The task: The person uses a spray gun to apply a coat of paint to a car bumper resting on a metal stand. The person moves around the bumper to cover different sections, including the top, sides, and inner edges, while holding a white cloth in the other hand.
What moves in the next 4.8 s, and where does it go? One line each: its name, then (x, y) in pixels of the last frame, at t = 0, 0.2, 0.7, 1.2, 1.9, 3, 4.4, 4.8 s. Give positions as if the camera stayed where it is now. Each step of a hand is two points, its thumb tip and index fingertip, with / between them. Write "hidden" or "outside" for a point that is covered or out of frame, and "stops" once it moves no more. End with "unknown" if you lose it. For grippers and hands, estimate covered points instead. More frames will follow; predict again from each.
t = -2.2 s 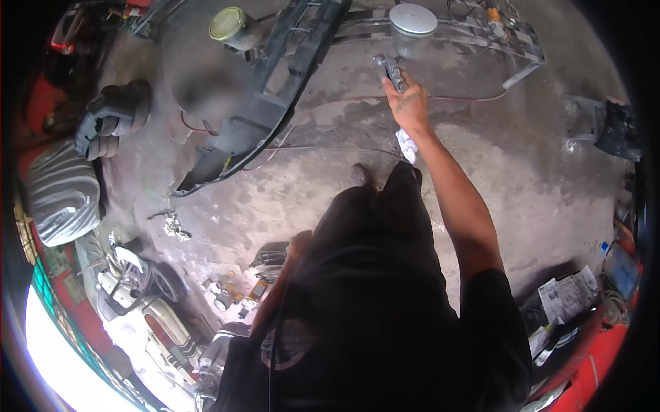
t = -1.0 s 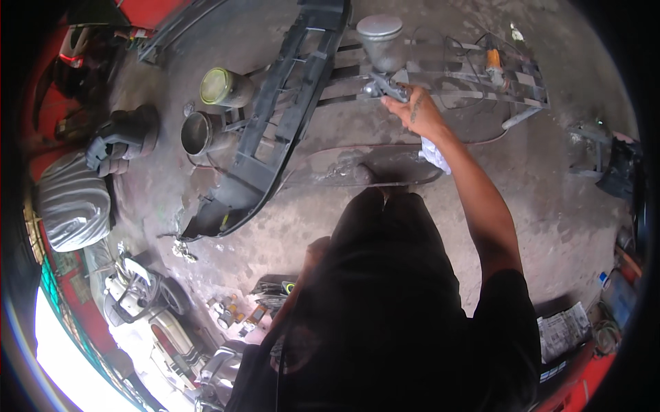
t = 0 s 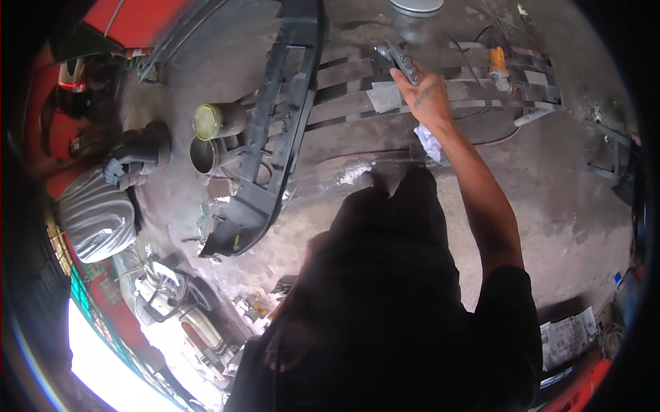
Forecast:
metal spray gun with paint cup: (400, 58) (391, 69) (393, 31) (374, 63) (367, 25) (332, 50) (325, 120) (317, 166)
left hand: (334, 239)/(331, 237) (343, 229)/(338, 232) (353, 223)/(346, 225) (357, 220)/(352, 220) (358, 219)/(357, 215) (353, 213)/(358, 212) stops
right hand: (393, 71)/(401, 69) (395, 90)/(400, 85) (396, 45)/(400, 43) (382, 76)/(383, 71) (373, 36)/(383, 35) (339, 64)/(344, 56) (331, 135)/(340, 127) (323, 179)/(326, 163)

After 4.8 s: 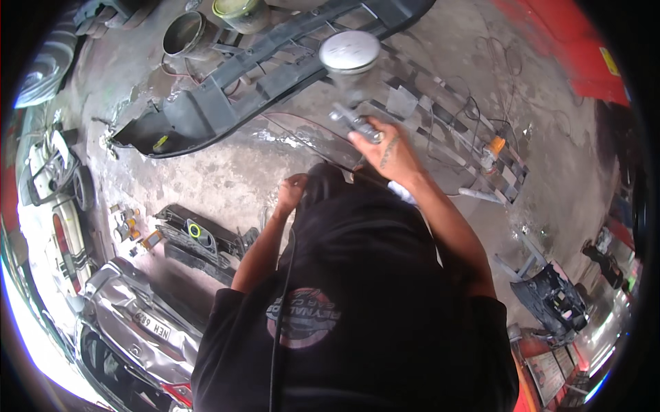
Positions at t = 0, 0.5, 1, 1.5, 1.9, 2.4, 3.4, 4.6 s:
metal spray gun with paint cup: (353, 117) (365, 124) (351, 121) (310, 141) (319, 135) (251, 185) (185, 218) (171, 207)
left hand: (306, 179)/(306, 175) (269, 200)/(269, 202) (269, 201)/(271, 200) (267, 209)/(269, 208) (277, 224)/(282, 218) (283, 248)/(286, 243) (234, 270)/(239, 269) (243, 271)/(248, 269)
right hand: (354, 133)/(359, 121) (357, 140)/(368, 134) (342, 135)/(361, 127) (303, 157)/(319, 146) (313, 152)/(322, 143) (257, 204)/(264, 190) (186, 233)/(192, 220) (175, 222)/(183, 213)

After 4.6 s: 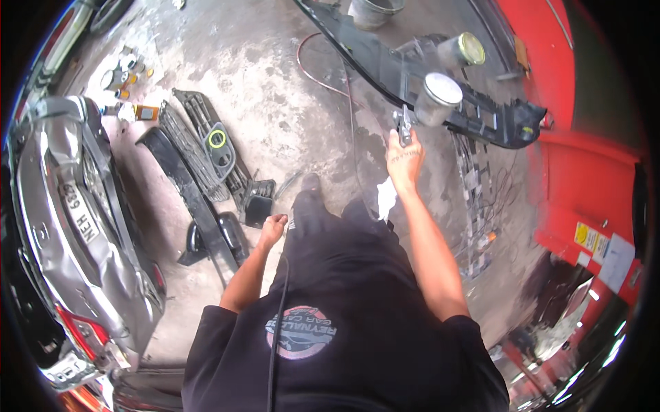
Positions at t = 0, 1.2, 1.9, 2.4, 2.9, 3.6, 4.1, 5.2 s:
metal spray gun with paint cup: (406, 119) (310, 52) (317, 68) (342, 94) (364, 121) (376, 131) (302, 80) (296, 66)
left hand: (285, 218)/(285, 219) (302, 237)/(307, 238) (305, 239)/(311, 241) (305, 246)/(310, 245) (306, 242)/(308, 241) (317, 254)/(309, 246) (303, 250)/(298, 246) (300, 249)/(296, 246)
right hand: (395, 131)/(398, 131) (316, 78)/(326, 70) (321, 88)/(330, 78) (343, 112)/(352, 103) (359, 136)/(367, 127) (366, 142)/(373, 141) (301, 98)/(311, 89) (296, 82)/(306, 72)

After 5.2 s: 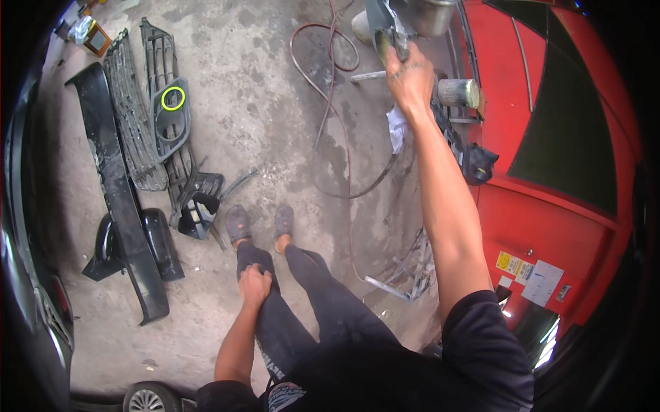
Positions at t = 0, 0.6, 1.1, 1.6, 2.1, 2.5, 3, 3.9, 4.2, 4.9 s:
metal spray gun with paint cup: (401, 36) (418, 116) (409, 129) (414, 125) (421, 87) (423, 46) (431, 80) (423, 10) (427, 18) (432, 9)
left hand: (267, 273)/(259, 267) (268, 272)/(259, 266) (270, 275)/(261, 268) (269, 275)/(260, 267) (268, 269)/(260, 265) (266, 266)/(259, 262) (265, 266)/(258, 261) (282, 278)/(267, 263) (280, 267)/(265, 254) (295, 259)/(281, 251)
right hand: (392, 51)/(401, 49) (404, 129)/(414, 122) (398, 137)/(404, 133) (403, 135)/(410, 129) (410, 96)/(416, 93) (412, 57)/(420, 55) (419, 92)/(426, 90) (415, 20)/(421, 24) (416, 24)/(421, 28) (423, 15)/(425, 18)

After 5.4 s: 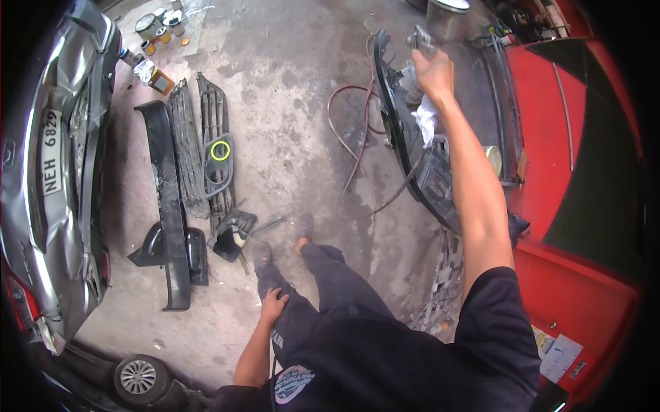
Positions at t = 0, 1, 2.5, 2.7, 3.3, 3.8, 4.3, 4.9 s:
metal spray gun with paint cup: (426, 41) (449, 171) (484, 344) (494, 346) (522, 334) (509, 298) (514, 287) (511, 287)
left hand: (287, 296)/(279, 288) (280, 288)/(274, 281) (368, 283)/(367, 278) (386, 272)/(384, 268) (416, 278)/(415, 274) (413, 313)/(412, 302) (416, 318)/(414, 305) (411, 318)/(409, 305)
right hand: (415, 54)/(421, 57) (440, 182)/(444, 179) (484, 345)/(478, 342) (494, 347)/(486, 347) (522, 333)/(516, 334) (508, 302)/(504, 299) (512, 289)/(511, 286) (510, 289)/(508, 286)

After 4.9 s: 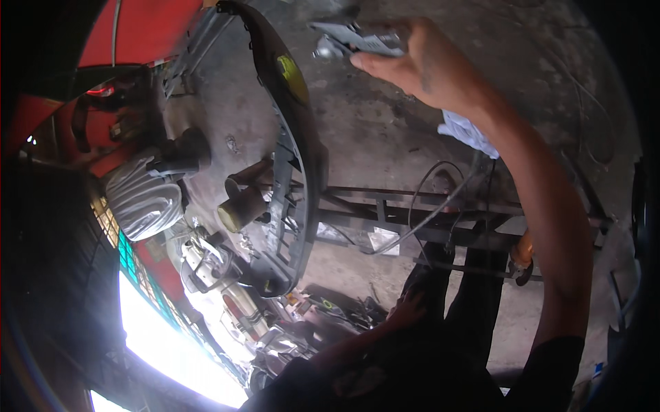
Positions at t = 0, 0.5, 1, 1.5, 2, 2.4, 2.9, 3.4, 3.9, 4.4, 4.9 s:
metal spray gun with paint cup: (353, 39) (348, 71) (358, 132) (354, 125) (363, 142) (365, 138) (317, 27) (314, 11) (323, 23) (361, 90) (348, 60)
right hand: (353, 65)/(364, 51) (356, 93)/(362, 75) (368, 152)/(373, 130) (361, 150)/(359, 126) (369, 166)/(369, 144) (369, 162)/(373, 136) (321, 54)/(343, 51) (318, 31)/(343, 35) (328, 46)/(343, 43) (370, 111)/(386, 92) (350, 97)/(367, 65)

